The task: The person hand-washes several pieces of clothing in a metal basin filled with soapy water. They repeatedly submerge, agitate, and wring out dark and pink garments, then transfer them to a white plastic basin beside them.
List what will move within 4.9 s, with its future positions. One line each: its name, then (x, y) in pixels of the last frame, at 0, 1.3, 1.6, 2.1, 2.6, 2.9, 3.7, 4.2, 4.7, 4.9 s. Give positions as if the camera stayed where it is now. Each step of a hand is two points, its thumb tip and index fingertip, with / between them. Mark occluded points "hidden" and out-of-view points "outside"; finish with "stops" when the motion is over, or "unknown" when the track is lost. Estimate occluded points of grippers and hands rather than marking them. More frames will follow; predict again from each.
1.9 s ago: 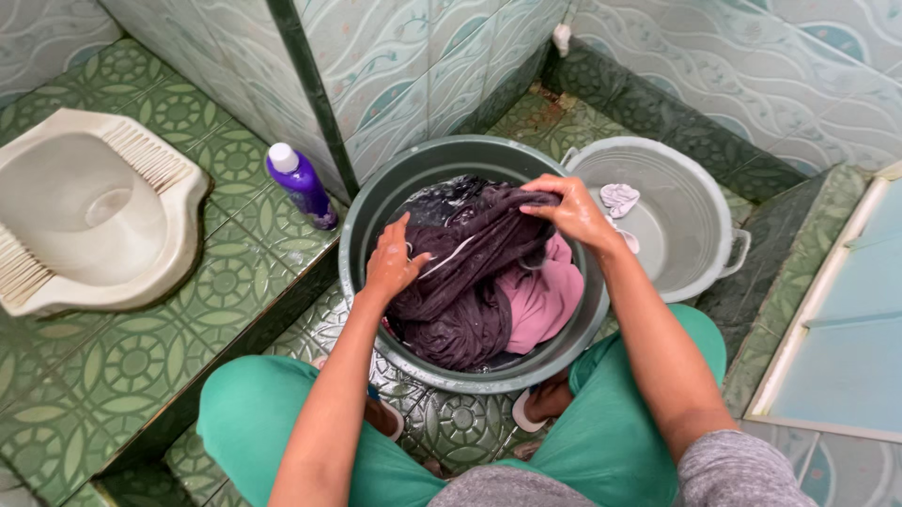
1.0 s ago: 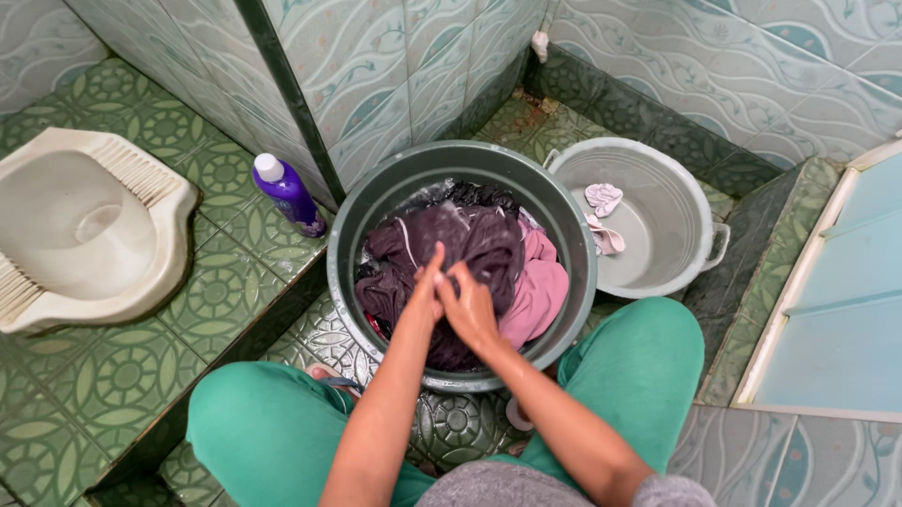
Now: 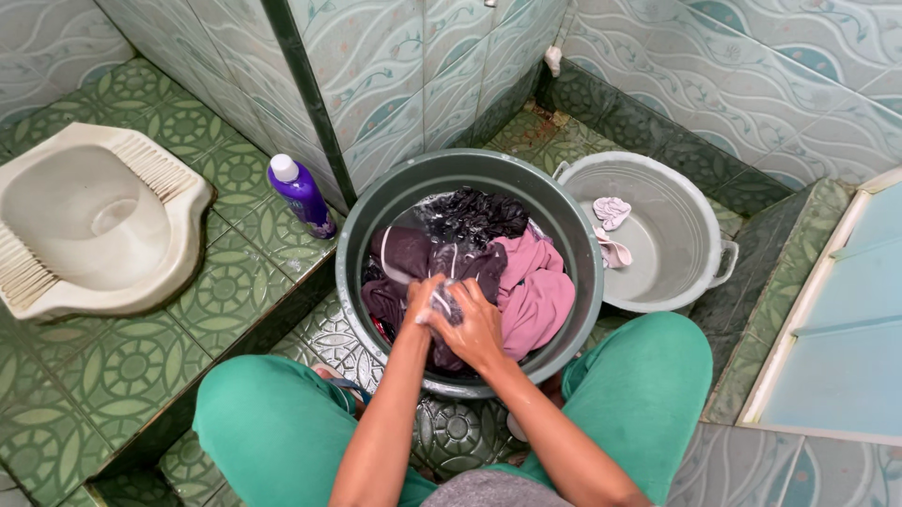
dark purple garment with white piping: (437, 279) (503, 245) (584, 208) (506, 297) (527, 277) (535, 277) (534, 267) (546, 250) (554, 251) (553, 254)
left hand: (444, 272)/(438, 279) (525, 265)/(500, 206) (593, 200)/(577, 170) (525, 288)/(492, 241) (522, 242)/(512, 235) (522, 255)/(530, 260) (500, 253)/(487, 238) (481, 237)/(496, 242) (501, 252)/(512, 252) (510, 247)/(522, 258)
right hand: (430, 317)/(449, 295) (544, 208)/(570, 168) (649, 149)/(686, 128) (573, 274)/(593, 262) (551, 249)/(570, 250) (547, 234)/(555, 236) (537, 239)/(552, 230) (511, 246)/(507, 262) (512, 237)/(513, 247) (537, 208)/(537, 221)

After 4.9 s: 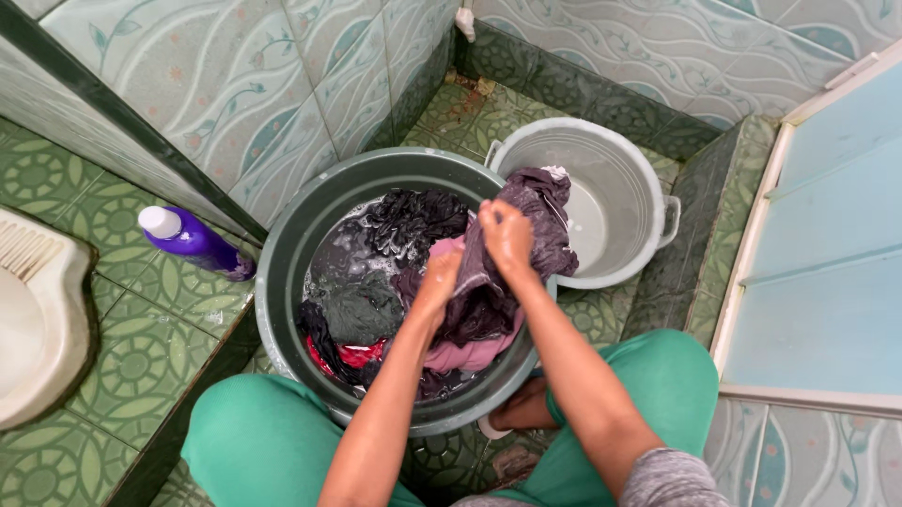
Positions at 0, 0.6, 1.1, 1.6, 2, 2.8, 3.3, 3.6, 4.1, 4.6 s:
dark purple garment with white piping: (510, 246) (503, 239) (515, 233) (520, 244) (533, 195) (559, 218) (574, 228) stops
dark green garment: (361, 308) (361, 308) (361, 308) (361, 308) (361, 308) (361, 308) (342, 327) (324, 317) (346, 312) (363, 291)
left hand: (462, 247)/(477, 257) (431, 281)/(422, 268) (427, 249)/(434, 247) (454, 251)/(449, 249) (429, 251)/(432, 253) (391, 243)/(396, 247) (338, 262)/(338, 260) (344, 295)/(334, 280) (405, 354)/(373, 317) (391, 312)/(367, 303)
right hand: (484, 202)/(487, 214) (460, 260)/(464, 222) (450, 231)/(451, 249) (515, 268)/(499, 228) (580, 183)/(593, 171) (551, 211)/(545, 193) (406, 326)/(389, 288) (398, 342)/(377, 301) (420, 372)/(395, 335) (414, 318)/(411, 300)

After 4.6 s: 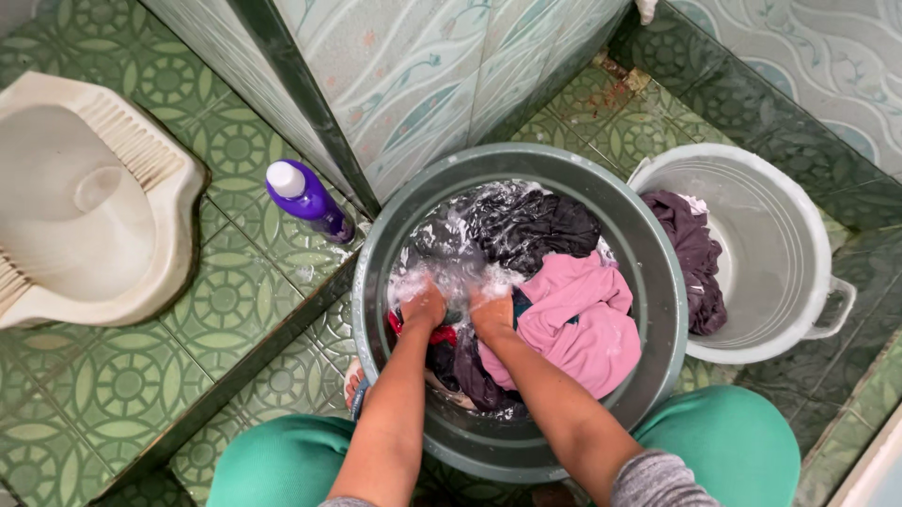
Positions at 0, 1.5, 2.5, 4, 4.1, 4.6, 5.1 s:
dark green garment: (454, 282) (503, 353) (463, 254) (475, 333) (440, 304) (482, 310) (527, 298)
left hand: (448, 285)/(424, 268) (410, 217)/(380, 181) (473, 286)/(460, 249) (429, 162)/(418, 157) (429, 138)/(417, 137) (451, 210)/(421, 160) (443, 201)/(441, 190)
right hand: (470, 298)/(471, 278) (583, 189)/(591, 141) (478, 273)/(478, 251) (543, 196)/(563, 185) (484, 259)/(494, 227) (510, 153)/(499, 161) (623, 125)/(609, 129)

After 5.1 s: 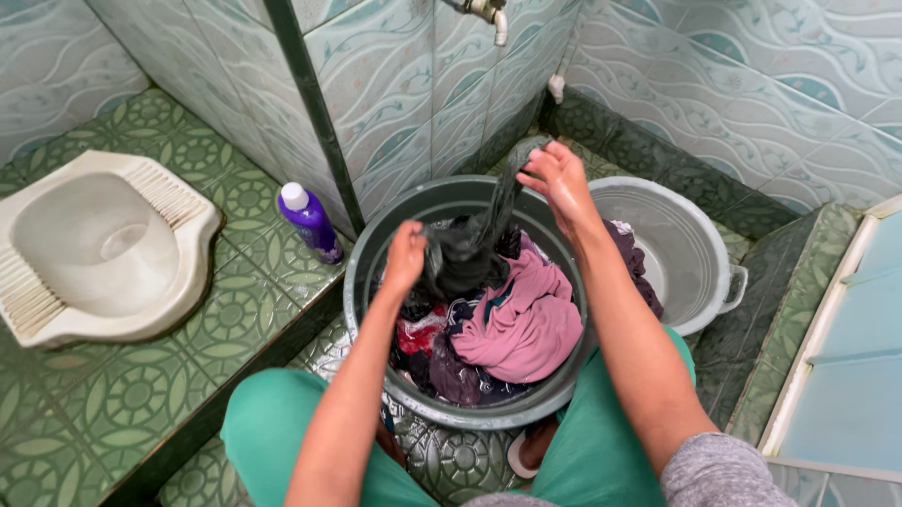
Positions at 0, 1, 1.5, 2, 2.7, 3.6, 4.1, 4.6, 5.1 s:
dark green garment: (472, 246) (454, 233) (461, 268) (462, 263) (455, 277) (431, 284) (462, 327) (454, 310) (480, 270)
left hand: (421, 237)/(419, 230) (329, 217)/(322, 207) (474, 305)/(473, 306) (437, 280)/(454, 293) (442, 291)/(450, 293) (411, 285)/(424, 281) (490, 313)/(476, 308) (448, 240)/(459, 245) (388, 248)/(376, 252)
right hand: (529, 154)/(523, 160) (623, 143)/(607, 123) (464, 281)/(467, 275) (465, 276)/(467, 288) (439, 306)/(447, 303) (425, 298)/(437, 300) (477, 260)/(465, 269) (456, 233)/(460, 252) (568, 133)/(557, 137)

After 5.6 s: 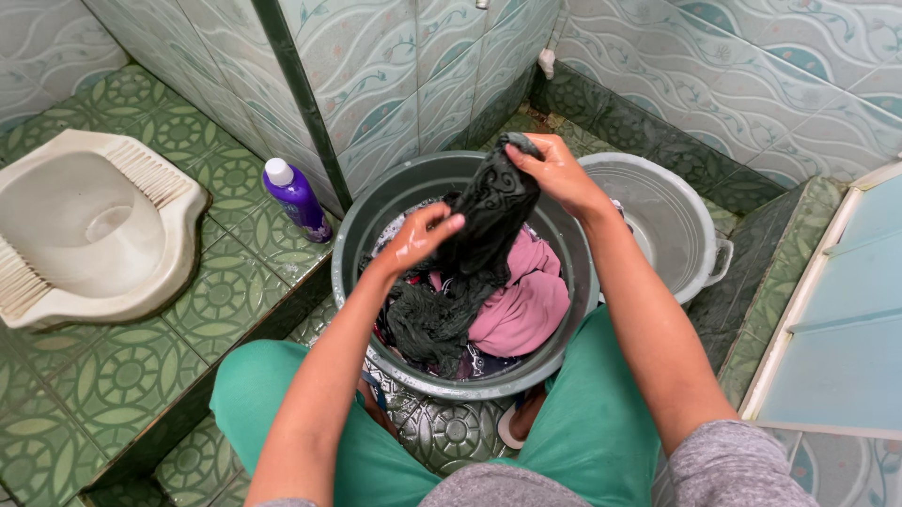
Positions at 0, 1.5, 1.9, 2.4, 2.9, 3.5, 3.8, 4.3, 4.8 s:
dark green garment: (458, 268) (432, 284) (448, 215) (433, 263) (423, 258) (423, 273) (436, 285) (453, 326) (452, 283)
left hand: (465, 221)/(451, 228) (336, 220)/(324, 222) (304, 205)/(305, 202) (394, 244)/(389, 237) (377, 227)/(357, 216) (362, 220)/(351, 217) (430, 286)/(416, 269) (437, 298)/(432, 297) (432, 289)/(423, 280)
right hand: (506, 151)/(502, 161) (509, 235)/(511, 243) (607, 89)/(598, 99) (489, 232)/(485, 213) (460, 193)/(462, 195) (470, 233)/(473, 225) (438, 273)/(443, 249) (449, 296)/(451, 288) (471, 255)/(468, 250)

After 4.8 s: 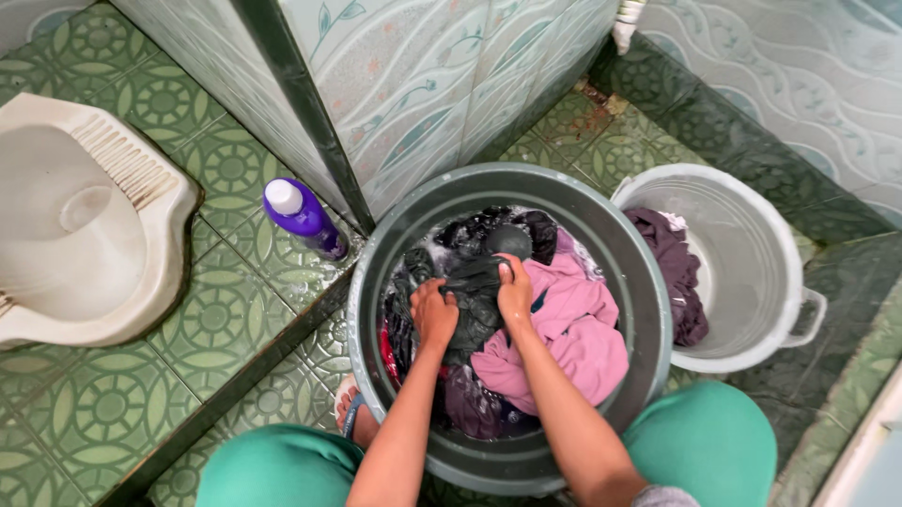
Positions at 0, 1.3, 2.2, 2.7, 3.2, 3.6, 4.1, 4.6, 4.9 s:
dark green garment: (472, 293) (459, 312) (472, 300) (466, 291) (482, 252) (478, 272) (489, 264) (488, 267) (503, 278)
left hand: (449, 295)/(439, 282) (438, 280)/(439, 279) (442, 278)/(450, 282) (447, 231)/(453, 226) (374, 231)/(369, 231) (381, 235)/(354, 235) (438, 306)/(439, 322) (459, 292)/(457, 307) (487, 307)/(473, 330)
right hand: (499, 266)/(496, 257) (431, 355)/(446, 347) (444, 319)/(454, 318) (491, 242)/(482, 243) (682, 142)/(667, 140) (615, 198)/(656, 180) (464, 292)/(461, 290) (490, 283)/(487, 296) (507, 291)/(512, 284)

